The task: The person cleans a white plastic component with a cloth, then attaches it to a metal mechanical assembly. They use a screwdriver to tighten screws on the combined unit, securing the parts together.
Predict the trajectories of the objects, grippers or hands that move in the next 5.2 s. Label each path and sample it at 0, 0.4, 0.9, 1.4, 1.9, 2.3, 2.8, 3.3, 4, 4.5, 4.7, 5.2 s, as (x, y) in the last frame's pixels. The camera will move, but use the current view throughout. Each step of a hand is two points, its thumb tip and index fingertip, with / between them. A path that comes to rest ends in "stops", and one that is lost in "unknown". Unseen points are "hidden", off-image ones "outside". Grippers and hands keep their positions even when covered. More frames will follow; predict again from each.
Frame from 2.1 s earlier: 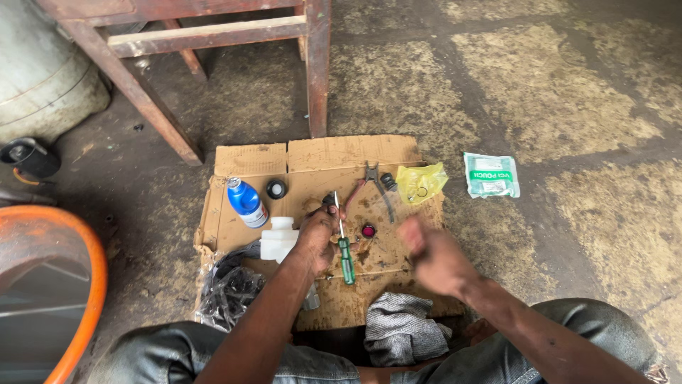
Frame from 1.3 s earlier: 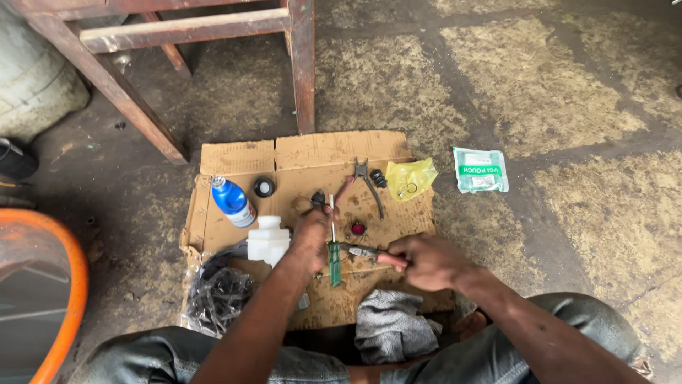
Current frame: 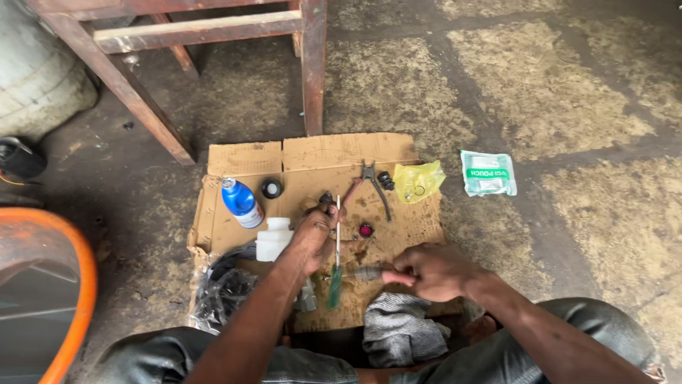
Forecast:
green-handled screwdriver: (337, 271) (350, 302) (354, 305) (383, 251) (375, 248) (374, 248) (375, 243) (369, 244) (384, 278) (388, 281) stops
red-handled combination pliers: (388, 275) (419, 217) (402, 238) stops
metal master cylinder with white plastic reservoir: (277, 247) (277, 247) (277, 247) (277, 247) (277, 247) (277, 247) (277, 247) (277, 247) (290, 250) (290, 248) (288, 248) (278, 224)
left hand: (337, 206)/(339, 217) (337, 199)/(347, 212) (339, 248)/(353, 242) (340, 257)/(350, 235) (340, 258)/(353, 247) (344, 263)/(354, 253) (329, 264)/(338, 240) (336, 255)/(347, 239) (309, 264)/(294, 267) (297, 262)/(301, 259) (291, 257)/(295, 252) (273, 240)/(293, 216)
right hand: (421, 285)/(397, 271) (432, 240)/(423, 219) (347, 310)/(362, 280) (383, 265)/(372, 246) (380, 261)/(364, 244) (380, 262)/(365, 251) (384, 255)/(373, 236) (371, 256)/(361, 238) (407, 291)/(390, 266) (380, 261)/(376, 251) (376, 252)/(372, 248) (364, 246)/(364, 243)

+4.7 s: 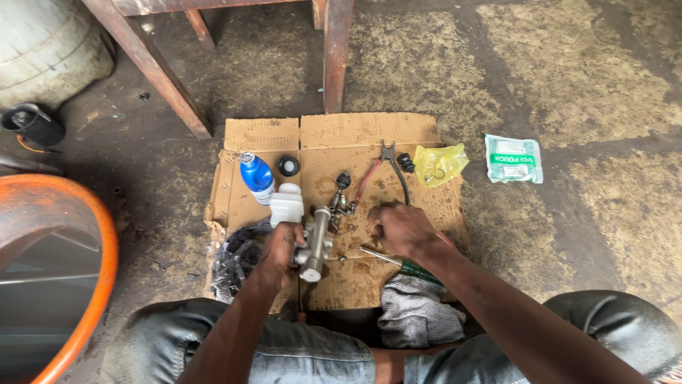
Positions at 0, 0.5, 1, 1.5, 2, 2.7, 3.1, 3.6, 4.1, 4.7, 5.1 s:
metal master cylinder with white plastic reservoir: (300, 228) (294, 203) (287, 198) (296, 197) (344, 215) (364, 228) (355, 228) (330, 226) stops
left hand: (302, 238)/(307, 232) (286, 219)/(307, 196) (279, 190)/(291, 183) (298, 204)/(306, 174) (344, 215)/(372, 204) (382, 235)/(389, 221) (376, 244)/(372, 222) (351, 234)/(337, 218) (352, 222)/(336, 212) (351, 218)/(340, 215) (350, 218)/(339, 216)
right hand: (389, 236)/(384, 232) (376, 230)/(376, 226) (342, 219)/(342, 219) (319, 225)/(318, 219) (396, 222)/(380, 215) (401, 218)/(395, 212) (387, 216)/(377, 211) (365, 245)/(363, 238) (342, 256)/(339, 250) stops

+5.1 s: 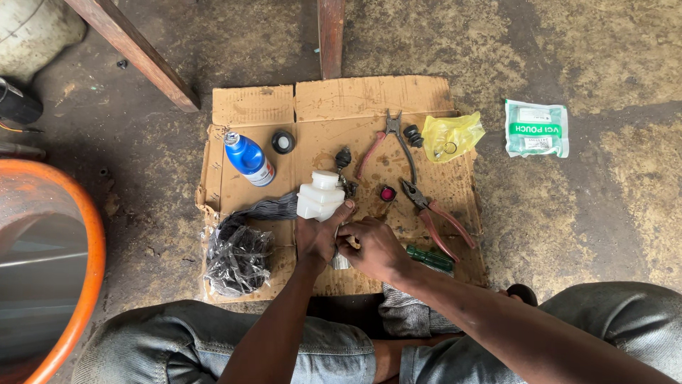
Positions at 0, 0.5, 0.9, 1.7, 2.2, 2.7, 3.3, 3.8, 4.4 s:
green-handled screwdriver: (416, 253) (416, 253) (416, 253) (411, 251) (405, 249) (398, 249) (397, 246) (398, 243) (404, 229)
right hand: (344, 245)/(342, 237) (344, 246)/(343, 239) (342, 242)/(340, 238) (436, 267)/(415, 245) (405, 255)/(398, 243) (396, 257)/(394, 243) (397, 250)/(389, 236) (399, 247)/(394, 236) (399, 240)/(400, 230)

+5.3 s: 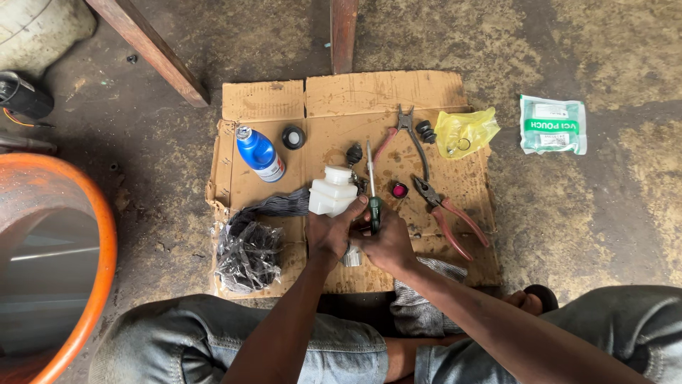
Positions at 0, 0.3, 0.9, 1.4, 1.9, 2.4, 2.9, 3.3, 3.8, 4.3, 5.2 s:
green-handled screwdriver: (374, 203) (374, 203) (391, 206) (412, 249) (411, 252) (405, 243) (397, 239) stops
right hand: (353, 235)/(364, 221) (354, 235)/(364, 218) (372, 229)/(381, 227) (417, 256)/(414, 250) (415, 256)/(415, 252) (403, 251)/(411, 252) (389, 242)/(413, 248) (394, 247)/(407, 242) (400, 240)/(406, 239) (395, 239)/(394, 223) (418, 242)/(405, 227)

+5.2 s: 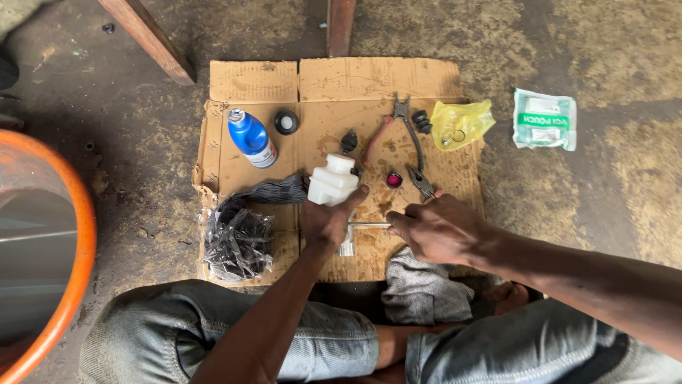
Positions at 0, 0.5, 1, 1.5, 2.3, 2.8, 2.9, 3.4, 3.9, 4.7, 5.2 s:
green-handled screwdriver: (390, 225) (393, 226) (397, 241) (397, 242) (396, 250) (400, 239) stops
metal master cylinder with white plastic reservoir: (335, 196) (332, 198) (336, 202) (337, 201) (319, 210) (320, 207) (321, 206) (331, 212) (347, 216) (351, 214) (352, 215)
left hand: (365, 192)/(349, 182) (361, 193)/(347, 182) (366, 198)/(349, 184) (366, 202)/(350, 189) (319, 200)/(349, 189) (329, 204)/(349, 191) (331, 204)/(350, 190) (341, 206)/(355, 196) (362, 202)/(371, 205) (370, 200)/(378, 204) (372, 203)/(385, 206)
right hand: (408, 228)/(395, 214) (382, 206)/(386, 196) (393, 231)/(398, 251) (397, 234)/(401, 251) (404, 239)/(415, 230) (420, 239)/(411, 226) (420, 236)/(411, 225) (399, 220)/(395, 213) (374, 233)/(368, 225) (378, 234)/(373, 218) (379, 237)/(376, 222)

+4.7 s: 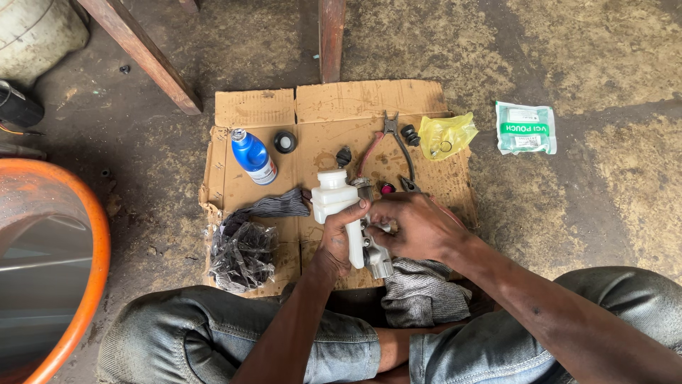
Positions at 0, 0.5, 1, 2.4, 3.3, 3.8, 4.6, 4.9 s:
green-handled screwdriver: (396, 242) (396, 242) (396, 242) (396, 242) (402, 208) (402, 212) (398, 235) (394, 220)
metal master cylinder with white plastic reservoir: (347, 217) (349, 218) (348, 217) (331, 208) stops
left hand: (365, 202)/(373, 207) (367, 204)/(380, 208) (367, 203)/(380, 211) (354, 196)/(358, 196) (344, 192)/(349, 193) (363, 204)/(357, 198) (370, 218)/(347, 191) (366, 213)/(349, 196)
right hand: (374, 233)/(368, 220) (375, 237)/(372, 223) (373, 235)/(371, 222) (394, 234)/(396, 223) (405, 220)/(396, 199) (410, 219)/(398, 204) (393, 228)/(399, 245) (406, 228)/(391, 208)

